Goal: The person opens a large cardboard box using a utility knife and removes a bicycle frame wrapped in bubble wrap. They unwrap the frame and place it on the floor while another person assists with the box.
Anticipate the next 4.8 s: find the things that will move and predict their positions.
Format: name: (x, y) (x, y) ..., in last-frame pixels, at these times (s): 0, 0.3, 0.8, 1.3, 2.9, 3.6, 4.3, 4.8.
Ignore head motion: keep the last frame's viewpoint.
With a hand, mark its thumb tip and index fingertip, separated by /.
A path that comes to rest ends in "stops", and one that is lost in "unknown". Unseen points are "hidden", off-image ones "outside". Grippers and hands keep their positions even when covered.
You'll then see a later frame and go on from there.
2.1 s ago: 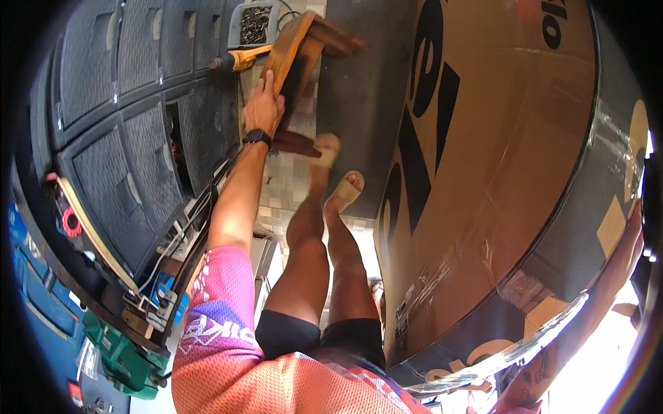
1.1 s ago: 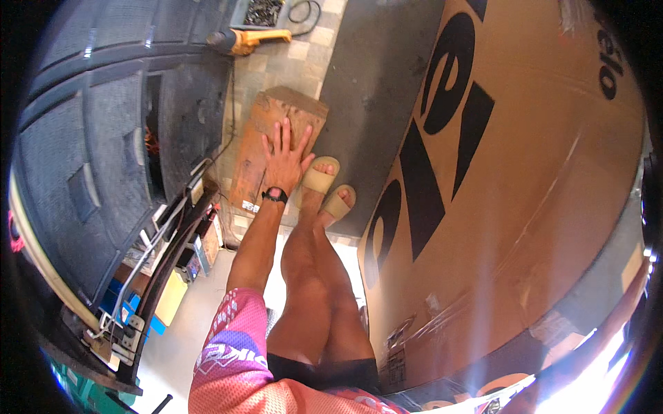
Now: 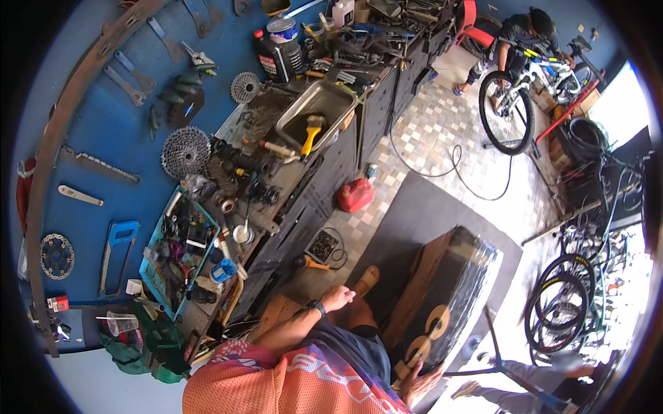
large Cervélo cardboard box: (440, 305) (449, 294) (456, 270) (451, 271) (398, 347) (364, 406) outside (361, 406)
orange and blue utility knife: hidden hidden hidden hidden (493, 232) outside outside outside
left hand: (353, 294)/(349, 299) (376, 229)/(380, 225) (319, 62)/(320, 62) (317, 73)/(320, 65) (488, 236)/(495, 232) outside outside outside
right hand: (422, 362)/(446, 363) (462, 331)/(480, 330) (457, 312)/(478, 298) (466, 307)/(476, 309) (381, 406)/outside outside outside outside

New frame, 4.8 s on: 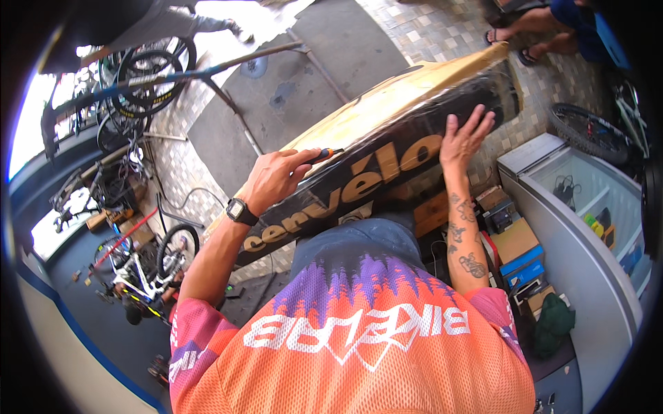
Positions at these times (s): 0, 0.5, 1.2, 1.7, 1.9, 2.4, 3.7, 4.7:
large Cervélo cardboard box: (368, 166) (296, 201) (268, 209) (257, 213) (251, 223) (254, 228) (234, 240) (220, 250)
orange and blue utility knife: (321, 156) (243, 206) (205, 237) (203, 260) (218, 259) (209, 234) (216, 247) (228, 263)
left hand: (307, 167)/(317, 152) (239, 211)/(244, 200) (203, 242)/(205, 234) (205, 264)/(203, 260) (219, 261)/(218, 257) (209, 239)/(208, 232) (217, 251)/(215, 243) (230, 268)/(229, 261)
right hand: (449, 115)/(482, 105) (299, 190)/(293, 177) (253, 233)/(245, 216) (239, 237)/(243, 215) (225, 242)/(228, 220) (235, 238)/(235, 221) (223, 236)/(226, 226) (222, 254)/(219, 244)

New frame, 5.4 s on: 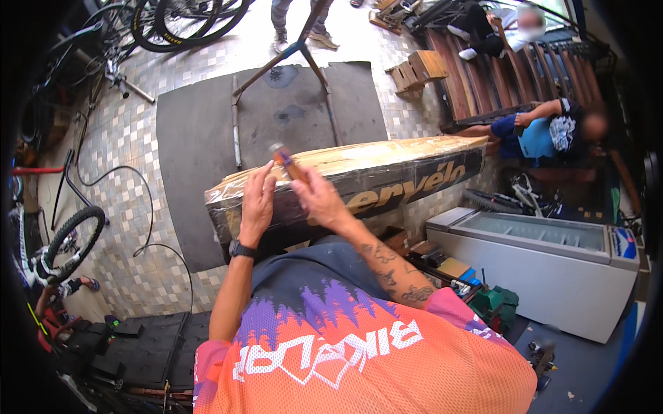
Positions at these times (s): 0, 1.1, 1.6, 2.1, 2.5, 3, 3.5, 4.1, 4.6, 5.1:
large Cervélo cardboard box: (347, 184) (386, 175) (404, 171) (441, 161) (444, 160) (452, 162) (461, 160) (474, 163) (451, 170) (439, 167)
orange and blue utility knife: (290, 166) (405, 159) (450, 140) (492, 133) (476, 144) (477, 141) (482, 152) (482, 173) (493, 175) (479, 166)
left hand: (273, 181)/(272, 171) (352, 197)/(336, 191) (396, 172)/(385, 161) (446, 184)/(443, 169) (444, 167)/(441, 156) (460, 183)/(451, 177) (470, 162)/(461, 156) (481, 183)/(481, 180) (462, 176)/(459, 185) (455, 173)/(439, 181)
right hand: (296, 184)/(297, 175) (415, 163)/(412, 156) (455, 142)/(452, 136) (494, 136)/(493, 133) (479, 147)/(476, 142) (480, 144)/(477, 139) (485, 155)/(484, 150) (484, 178)/(483, 174) (489, 175)/(487, 181) (480, 170)/(482, 167)

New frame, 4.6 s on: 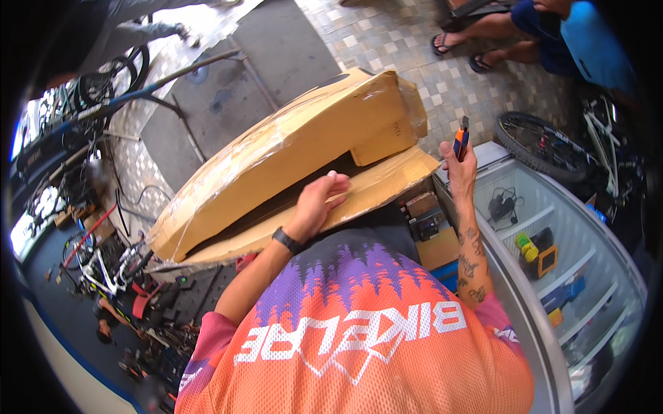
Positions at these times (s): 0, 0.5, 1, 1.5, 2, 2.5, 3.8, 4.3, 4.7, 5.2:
large Cervélo cardboard box: (295, 176) (253, 190) (240, 203) (217, 221) (230, 212) (224, 235) (226, 217) (240, 196) (234, 192) (244, 186)
orange and blue utility knife: (461, 140) (348, 160) (196, 208) (214, 213) (242, 201) (189, 190) (168, 120) (196, 89) (190, 98) (228, 103)
left hand: (330, 176)/(343, 183) (267, 201)/(263, 207) (242, 248)/(232, 248) (237, 265)/(233, 260) (229, 259)/(223, 258) (236, 266)/(233, 267) (243, 271)/(236, 291) (258, 258)/(253, 271) (260, 255)/(257, 267) (246, 228)/(253, 218)
right hand: (440, 145)/(449, 152) (347, 172)/(361, 158) (211, 208)/(207, 197) (219, 227)/(223, 214) (256, 201)/(240, 195) (204, 199)/(190, 184) (177, 133)/(183, 120) (196, 104)/(203, 87) (188, 112)/(195, 91) (225, 111)/(236, 99)

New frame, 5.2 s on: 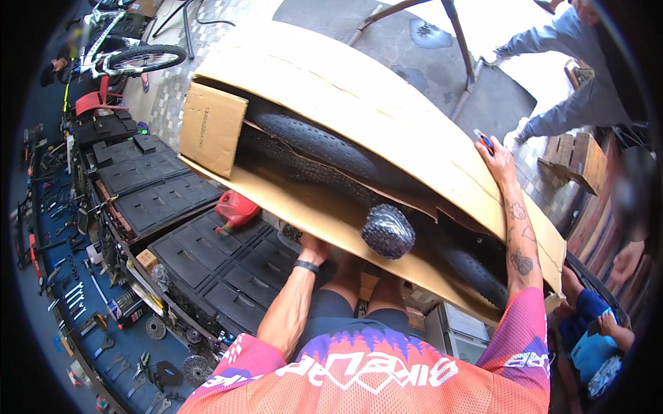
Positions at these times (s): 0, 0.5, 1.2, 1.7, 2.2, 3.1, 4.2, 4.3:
large Cervélo cardboard box: (363, 181) (350, 174) (308, 157) (323, 157) (279, 180) (279, 180) (360, 209) (366, 214)
orange and blue utility knife: (485, 142) (492, 143) (514, 141) (505, 124) (193, 238) (201, 330) hidden hidden
left hand: (311, 215)/(326, 213) (271, 229)/(255, 227) (162, 110)/(158, 105) (211, 99)/(206, 104) (208, 261)/(215, 249) (195, 327)/(198, 330) (332, 173)/(348, 144) (330, 176)/(346, 144)
right hand: (477, 142)/(489, 147) (484, 143)/(495, 144) (505, 139)/(522, 142) (491, 113)/(507, 127) (267, 197)/(275, 177) (420, 168)/(427, 155) (469, 211)/(493, 189) (471, 214)/(496, 193)

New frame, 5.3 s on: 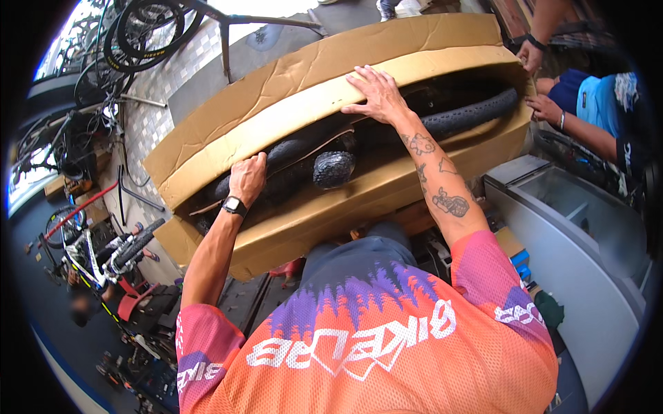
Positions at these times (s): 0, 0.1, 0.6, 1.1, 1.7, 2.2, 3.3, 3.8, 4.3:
large Cervélo cardboard box: (342, 150) (346, 148) (350, 142) (271, 228) stops
bicycle wheel with black tire and cassette: (282, 157) (283, 154) (287, 163) (275, 188) (173, 181) (116, 152) (96, 337) (125, 372) (188, 342)
DT Swiss cardboard sheet: (316, 151) (316, 151) (316, 151) (353, 168) (312, 206) (321, 194) (277, 244) (183, 160) (127, 142)
left hand: (262, 163)/(259, 164) (266, 165)/(260, 165) (246, 195)/(238, 193) (212, 248)/(209, 234) unknown
right hand: (345, 106)/(349, 77) (343, 100)/(348, 77) (346, 80)/(346, 80) (395, 191)/(395, 151) (442, 215)/(438, 210) (452, 211)/(444, 206) (463, 219)/(463, 201) unknown

